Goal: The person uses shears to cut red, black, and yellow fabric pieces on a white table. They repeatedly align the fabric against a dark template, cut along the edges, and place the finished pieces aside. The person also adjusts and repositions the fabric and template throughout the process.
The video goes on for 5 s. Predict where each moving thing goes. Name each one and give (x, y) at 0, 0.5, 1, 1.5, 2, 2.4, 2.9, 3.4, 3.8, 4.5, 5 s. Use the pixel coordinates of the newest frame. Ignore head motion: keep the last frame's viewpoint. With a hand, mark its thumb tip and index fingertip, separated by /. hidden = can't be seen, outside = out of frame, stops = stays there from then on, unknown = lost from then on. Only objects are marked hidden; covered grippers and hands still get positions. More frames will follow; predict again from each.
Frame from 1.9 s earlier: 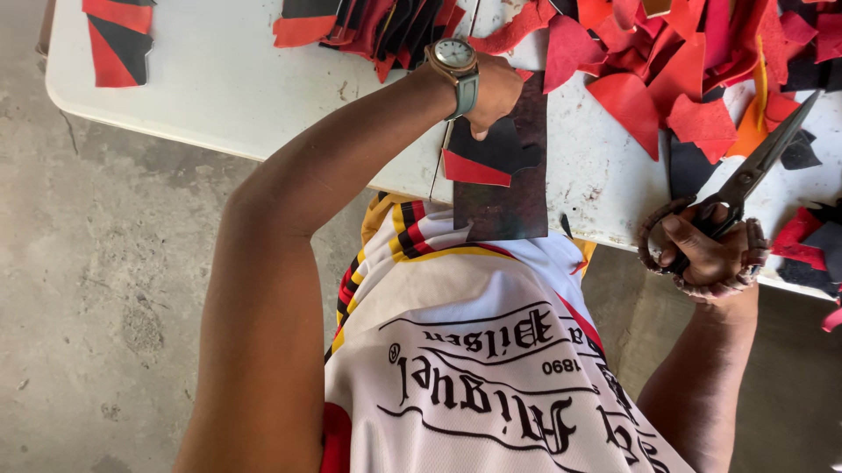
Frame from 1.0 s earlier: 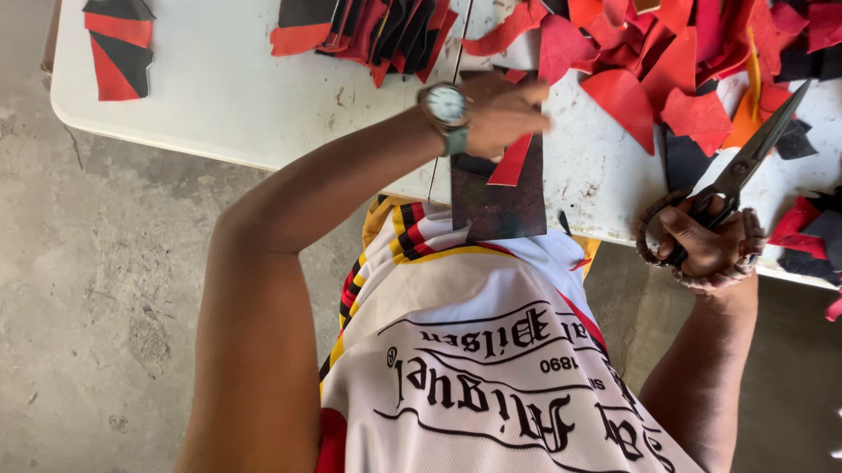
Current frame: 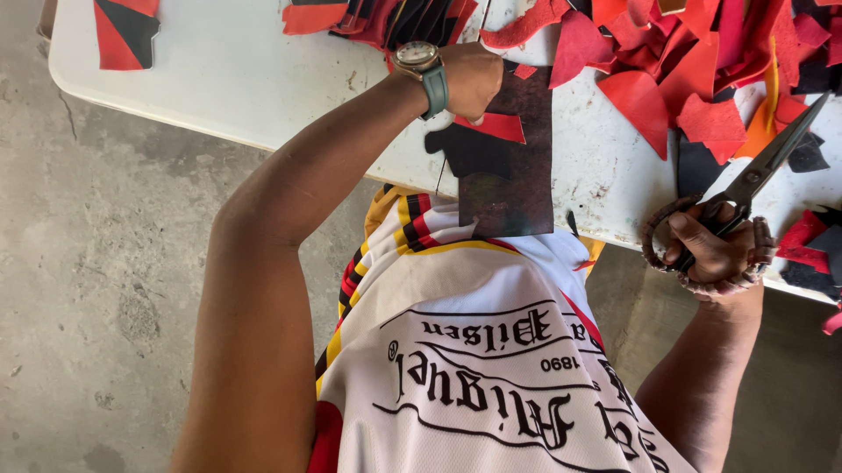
large shears with cloth-wrapped handles: (742, 192) (740, 193) (747, 189) (746, 187) (728, 195) (705, 179) (714, 91) (636, 111) (616, 107) (611, 121) (617, 179)
red and black fabric patch: (482, 142) (480, 142) (489, 137) (492, 132) (485, 134) (514, 114) (594, 73) outside outside outside (625, 88)
left hand: (474, 120)/(468, 105) (471, 114)/(462, 101) (481, 116)/(478, 102) (481, 107)/(477, 89) (472, 97)/(469, 93) (505, 111)/(495, 99) (579, 160)/(574, 74) (654, 26)/outside (650, 28)/outside (644, 71)/outside (606, 114)/(659, 68)
right hand: (683, 218)/(686, 224) (681, 217)/(681, 231) (687, 211)/(685, 222) (686, 207)/(684, 221) (678, 212)/(681, 224) (643, 195)/(651, 196) (624, 113)/(650, 118) (590, 133)/(577, 144) (576, 121)/(574, 110) (569, 141)/(564, 163) (580, 204)/(578, 219)

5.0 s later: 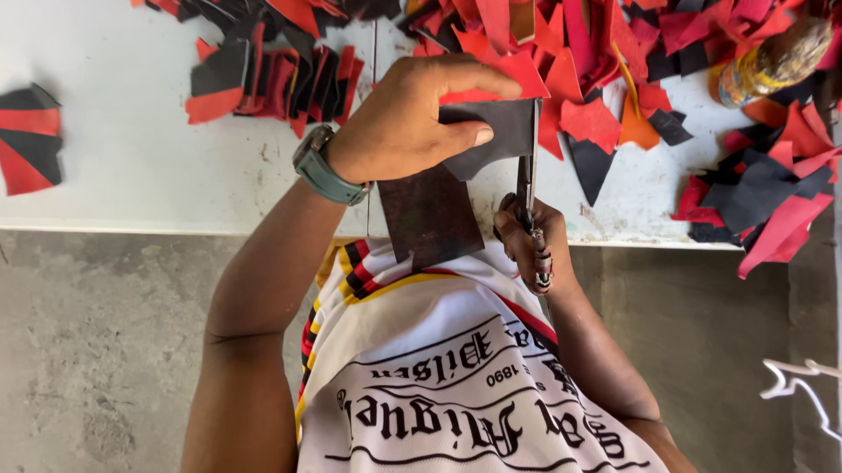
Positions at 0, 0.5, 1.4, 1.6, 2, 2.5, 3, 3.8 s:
large shears with cloth-wrapped handles: (529, 184) (535, 199) (556, 181) (564, 168) (556, 161) (562, 157) (569, 157) (594, 169)
red and black fabric patch: (489, 116) (496, 147) (407, 165) (404, 174) (395, 177) (398, 178) stops
left hand: (483, 139)/(510, 95) (489, 169)/(517, 133) (412, 164)/(425, 132) (408, 153)/(408, 141) (398, 155)/(397, 149) (391, 189)/(379, 144) (388, 181)/(383, 154) (395, 177)/(388, 152)
right hand: (500, 214)/(503, 227) (504, 211)/(507, 225) (551, 199)/(572, 204) (578, 189)/(598, 195) (575, 181)/(593, 187) (574, 197)/(595, 172) (574, 184)/(595, 158) (478, 93)/(461, 74)

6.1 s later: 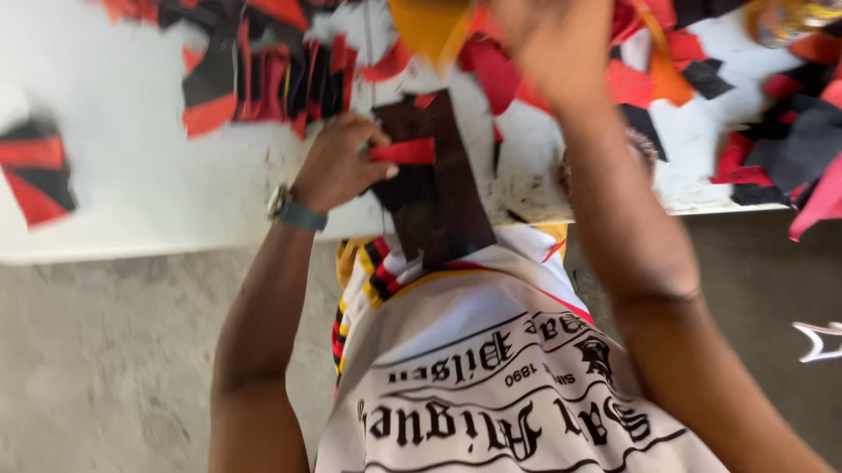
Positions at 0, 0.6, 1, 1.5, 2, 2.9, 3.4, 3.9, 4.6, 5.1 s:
red and black fabric patch: (401, 168) (419, 165) (413, 166) (418, 167) (420, 164) (417, 164) stops
yellow and black fabric patch: hidden (501, 104) (474, 149) (488, 177) (492, 185) (479, 156) (480, 157) (480, 136) (522, 144) (505, 143)
left hand: (391, 173)/(381, 145) (409, 162)/(395, 143) (406, 157)/(393, 146) (406, 157)/(391, 148) (409, 153)/(395, 141) (410, 149)/(398, 137) (422, 209)/(398, 119) (416, 194)/(395, 120) (381, 129)/(385, 102) (427, 215)/(401, 119)

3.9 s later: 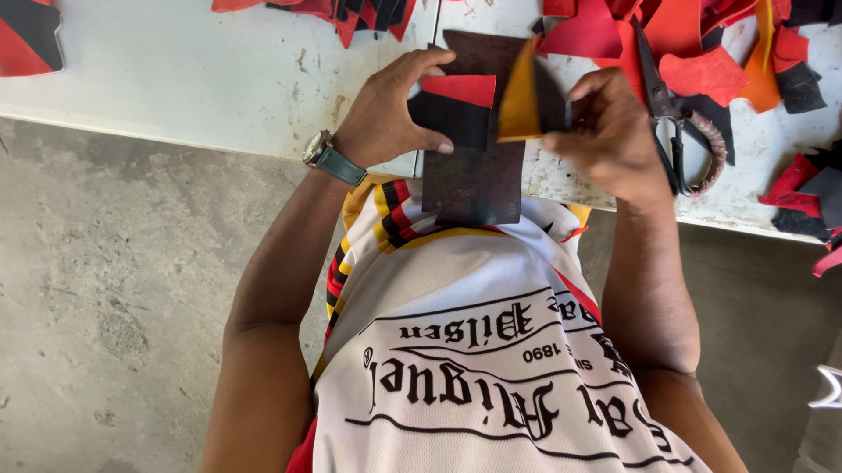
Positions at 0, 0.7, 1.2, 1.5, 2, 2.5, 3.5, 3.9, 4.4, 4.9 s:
red and black fabric patch: (454, 110) (449, 116) (451, 117) (455, 116) (455, 115) (456, 114) (451, 112) (453, 115) (449, 115) (439, 121)
yellow and black fabric patch: (530, 99) (567, 119) (550, 114) (569, 100) (561, 96) (532, 124) (520, 117) (518, 118) (514, 119) (511, 120)
left hand: (448, 145)/(448, 57) (429, 64)/(439, 34) (453, 171)/(456, 57) (455, 165)/(460, 68) (456, 163)/(459, 69) (457, 150)/(460, 66) (453, 155)/(456, 65) (456, 160)/(458, 69) (454, 161)/(451, 80) (358, 96)/(353, 33)
right hand: (553, 136)/(579, 97) (572, 99)/(576, 58) (609, 60)/(583, 50) (597, 86)/(600, 39) (619, 59)/(605, 42) (550, 103)/(553, 77) (518, 166)/(538, 71) (528, 161)/(554, 63) (522, 166)/(544, 83) (586, 134)/(596, 107)

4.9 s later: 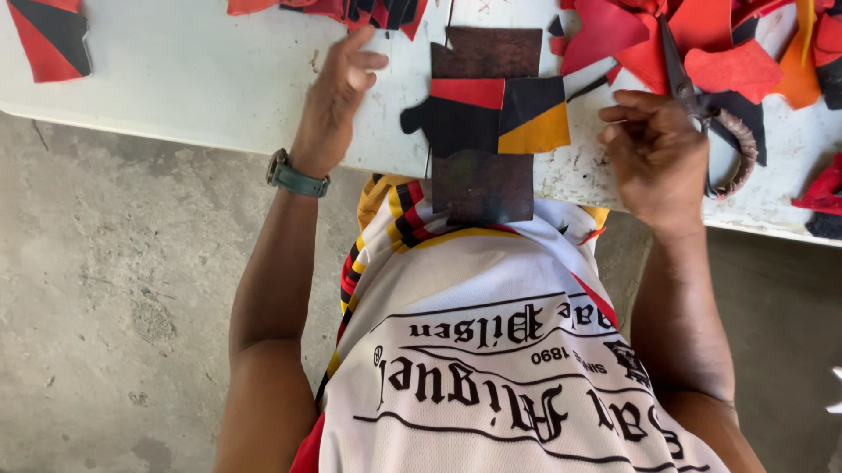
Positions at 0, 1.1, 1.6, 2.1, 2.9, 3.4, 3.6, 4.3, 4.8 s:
red and black fabric patch: (459, 116) (455, 141) (455, 140) (444, 137) (445, 122) (445, 122) (451, 117) (454, 114) (453, 109)
yellow and black fabric patch: (533, 114) (526, 140) (526, 138) (517, 136) (521, 118) (521, 118) (521, 114) (522, 114) (528, 104)
left hand: (378, 92)/(374, 28) (444, 198)/(428, 103) (448, 204)/(431, 95) (441, 190)/(428, 99) (255, 67)/(325, 24) (431, 126)/(413, 54) (462, 174)/(463, 95) (474, 148)/(462, 115) (493, 139)/(489, 129)
right hand: (611, 128)/(623, 99) (540, 186)/(555, 98) (549, 188)/(567, 86) (536, 183)/(550, 86) (627, 122)/(661, 66) (557, 145)/(592, 63) (519, 167)/(542, 66) (526, 139)/(554, 78) (508, 138)/(523, 124)

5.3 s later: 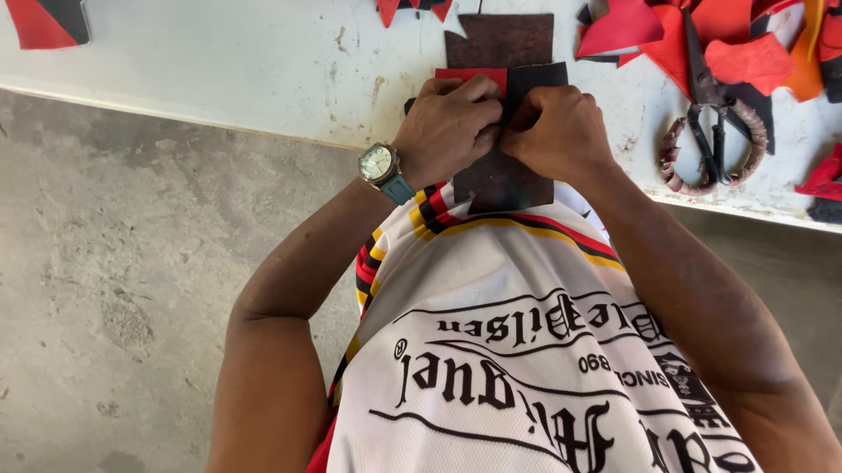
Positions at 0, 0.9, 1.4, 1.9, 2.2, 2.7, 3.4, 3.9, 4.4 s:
large shears with cloth-wrapped handles: (707, 100) (699, 106) outside outside hidden hidden hidden (764, 23) outside
yellow and black fabric patch: (534, 95) (518, 108) (486, 98) (479, 96) outside outside outside outside outside
left hand: (494, 131)/(492, 123) (524, 116)/(525, 111) (490, 58)/(521, 53) (471, 67)/(491, 53) outside outside outside outside outside
right hand: (507, 137)/(522, 127) (667, 163)/(709, 138) (665, 151)/(690, 144) (655, 116)/(679, 121) (650, 80)/(689, 67) (656, 21)/(651, 42) (576, 61)/(567, 81) (552, 77)/(549, 102) (567, 88)/(558, 88)

